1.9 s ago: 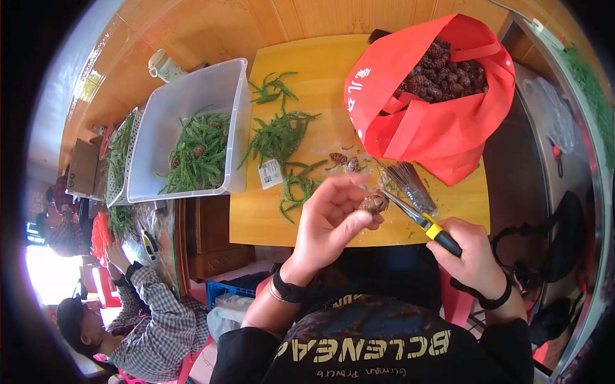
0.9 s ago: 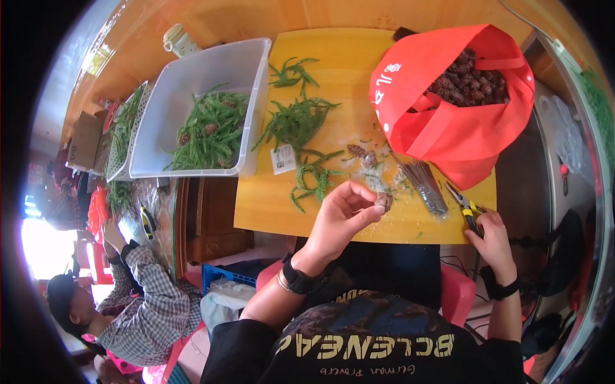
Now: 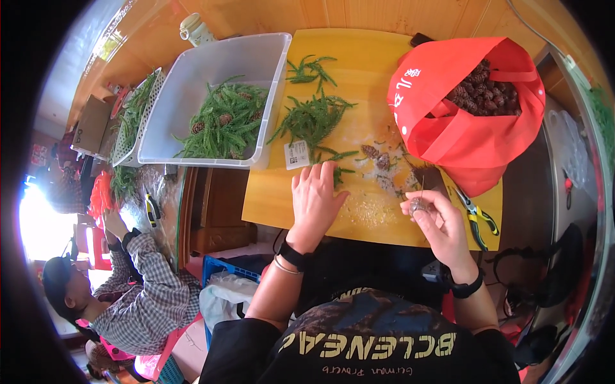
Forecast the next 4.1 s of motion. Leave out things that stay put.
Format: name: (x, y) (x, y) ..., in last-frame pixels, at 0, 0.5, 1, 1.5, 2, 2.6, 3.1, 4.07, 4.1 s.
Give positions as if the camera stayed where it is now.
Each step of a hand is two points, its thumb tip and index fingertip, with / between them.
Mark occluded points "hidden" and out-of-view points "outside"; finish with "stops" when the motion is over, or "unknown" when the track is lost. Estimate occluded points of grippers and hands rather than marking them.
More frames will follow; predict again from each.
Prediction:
small pine cone with wire: (419, 206) (408, 213) (415, 210) (434, 216) (431, 218) (436, 208) stops
green artificial pine sprig: (333, 167) (376, 175) (402, 173) (413, 216) (411, 225) (414, 219) (415, 201) (418, 205) (417, 206)
left hand: (343, 190)/(335, 170) (358, 192)/(351, 168) (381, 204)/(392, 180) (403, 228)/(398, 173) (400, 231)/(405, 193) (399, 225)/(403, 175) (396, 217)/(374, 183) (397, 202)/(390, 183) (399, 203)/(393, 187)
right hand: (417, 212)/(410, 195) (406, 222)/(400, 202) (414, 223)/(405, 202) (441, 211)/(417, 212) (435, 214)/(414, 212) (446, 204)/(425, 208) (441, 209)/(424, 205) (451, 204)/(433, 200) (448, 208)/(430, 203)

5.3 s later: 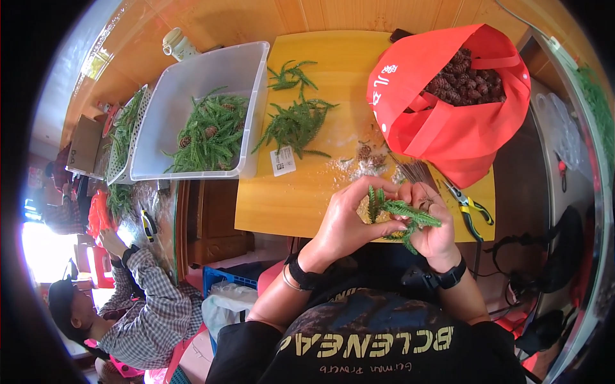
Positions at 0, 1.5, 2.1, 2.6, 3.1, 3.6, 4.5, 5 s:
small pine cone with wire: (426, 206) (429, 212) (436, 196) (400, 242) (395, 246) (395, 223) (392, 208) hidden
green artificial pine sprig: (397, 214) (399, 220) (397, 207) (389, 192) (388, 194) (383, 196) (387, 201) (381, 194)
left hand: (400, 229)/(391, 187) (378, 209)/(379, 202) (373, 205)/(372, 194) (372, 201)/(369, 193) (368, 198)/(365, 190) (368, 202)/(363, 194) (372, 207)/(372, 200) (371, 201)/(369, 194)
right hand: (436, 204)/(418, 209) (430, 211)/(423, 211) (444, 200)/(431, 192) (393, 252)/(397, 232) (391, 255)/(392, 240) (392, 233)/(392, 212) (393, 214)/(399, 177) (388, 202)/(394, 179)

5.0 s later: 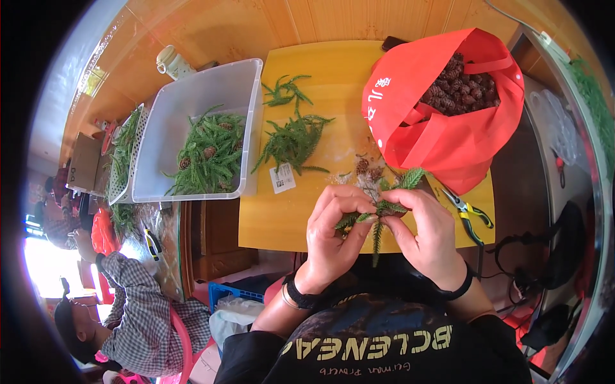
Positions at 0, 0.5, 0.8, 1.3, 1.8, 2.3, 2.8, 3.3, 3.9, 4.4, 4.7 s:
small pine cone with wire: hidden hidden hidden (377, 227) hidden hidden hidden hidden hidden (371, 237) (360, 251)
green artificial pine sprig: (380, 210) (380, 212) (380, 213) (382, 217) (385, 235) (385, 239) (384, 242) (381, 249) (391, 244) (374, 240) (372, 251)
left hand: (369, 216)/(367, 211) (370, 219)/(367, 210) (368, 222)/(365, 213) (366, 227)/(365, 226) (374, 237)/(373, 235) (378, 243)/(376, 245) (379, 246)/(376, 245) (377, 244)/(370, 248) (377, 236)/(376, 241) (363, 240)/(352, 237) (350, 243)/(343, 240)
right hand: (387, 217)/(391, 195) (386, 215)/(386, 193) (384, 222)/(386, 195) (407, 230)/(414, 189) (393, 240)/(396, 215) (392, 243)/(391, 224) (392, 241)/(395, 232) (391, 246)/(395, 240) (396, 237)/(393, 228) (473, 225)/(478, 206) (471, 227)/(477, 206)

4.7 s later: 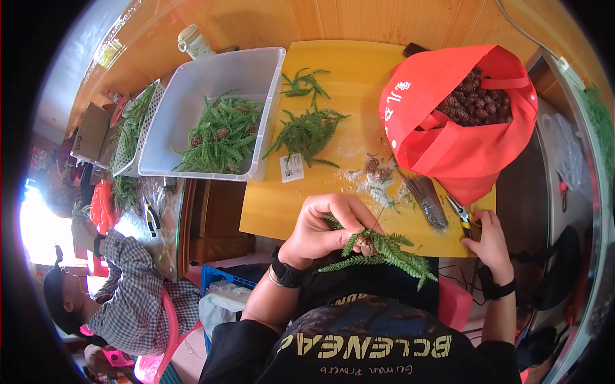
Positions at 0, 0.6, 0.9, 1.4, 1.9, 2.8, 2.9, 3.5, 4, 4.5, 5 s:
yellow and black needle-nose pliers: (464, 219) (455, 250) (429, 256) (424, 255) (432, 243) (448, 212) (447, 212) hidden hidden hidden (437, 213)
small pine cone with wire: (365, 246) (361, 263) (357, 271) (357, 273) (359, 262) (364, 241) (363, 246) (379, 262) (383, 259) (378, 262) (386, 273)
green artificial pine sprig: (377, 247) (374, 270) (369, 278) (369, 279) (379, 247) (378, 242) (378, 246) (388, 267) (387, 262) (387, 267) (393, 275)
left hand: (356, 237)/(349, 233) (359, 253)/(356, 246) (354, 263)/(353, 251) (357, 265)/(355, 254) (371, 249)/(364, 239) (362, 236)/(349, 229) (363, 240)/(351, 231) (374, 254)/(373, 249) (382, 254)/(376, 247) (379, 257)/(376, 249) (388, 271)/(386, 262)
right hand: (470, 239)/(479, 219) (456, 272)/(464, 262) (434, 275)/(444, 260) (430, 267)/(444, 257) (435, 261)/(455, 253) (453, 231)/(464, 226) (453, 229)/(463, 225) (399, 262)/(400, 241) (395, 245)/(404, 239) (414, 263)/(399, 242) (408, 264)/(418, 251)

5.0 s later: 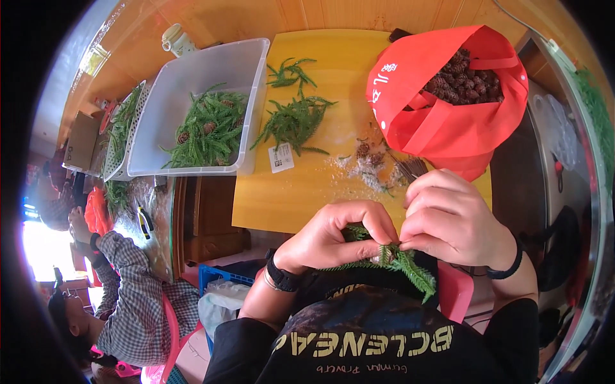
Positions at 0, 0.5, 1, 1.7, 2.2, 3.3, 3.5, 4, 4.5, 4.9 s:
green artificial pine sprig: (389, 259) (388, 262) (409, 239) (411, 232) (394, 266) (393, 269) (394, 270) (394, 255) (407, 221) (396, 250)
left hand: (384, 255)/(381, 246) (385, 249)/(377, 241) (389, 243)/(392, 241) (393, 241)/(395, 242) (393, 257)/(384, 248) (390, 258)/(382, 251) (390, 257)/(382, 249) (386, 244)/(382, 234) (387, 234)/(394, 235) (392, 238)/(384, 229)
right hand: (405, 247)/(414, 231) (412, 240)/(403, 220) (427, 237)/(426, 224) (423, 227)/(430, 214) (424, 243)/(427, 238) (424, 245)/(425, 230) (423, 250)/(423, 238) (426, 232)/(425, 214) (431, 223)/(434, 211) (430, 226)/(432, 206)

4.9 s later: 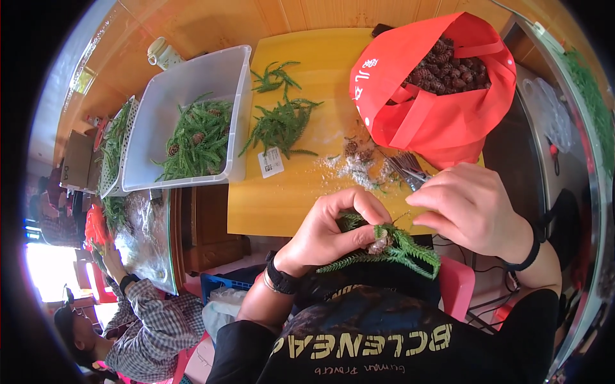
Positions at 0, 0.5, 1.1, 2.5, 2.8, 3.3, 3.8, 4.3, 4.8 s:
yellow and black needle-nose pliers: (422, 179) (422, 179) (434, 184) (434, 217) (430, 217) (430, 217) (432, 219) (444, 226) (436, 213)
small pine cone with wire: (379, 245) (378, 248) (377, 238) (364, 242) (363, 243) (365, 244) (365, 229) (362, 229) (358, 230)
green artificial pine sprig: (388, 246) (388, 249) (387, 240) (375, 239) (375, 240) (376, 241) (375, 225) (374, 235) (370, 225)
left hand: (383, 234)/(374, 226) (383, 238)/(375, 227) (378, 228)/(370, 220) (360, 225)/(366, 208) (359, 223)/(364, 206) (361, 226)/(366, 209) (365, 222)/(366, 209) (362, 233)/(365, 222) (365, 228)/(355, 211)
right hand: (422, 219)/(421, 199) (418, 216)/(423, 211) (453, 206)/(454, 181) (436, 245)/(443, 228) (435, 239)/(441, 228) (434, 236)/(443, 227) (441, 238)/(455, 233) (466, 244)/(489, 236) (451, 243)/(464, 228)

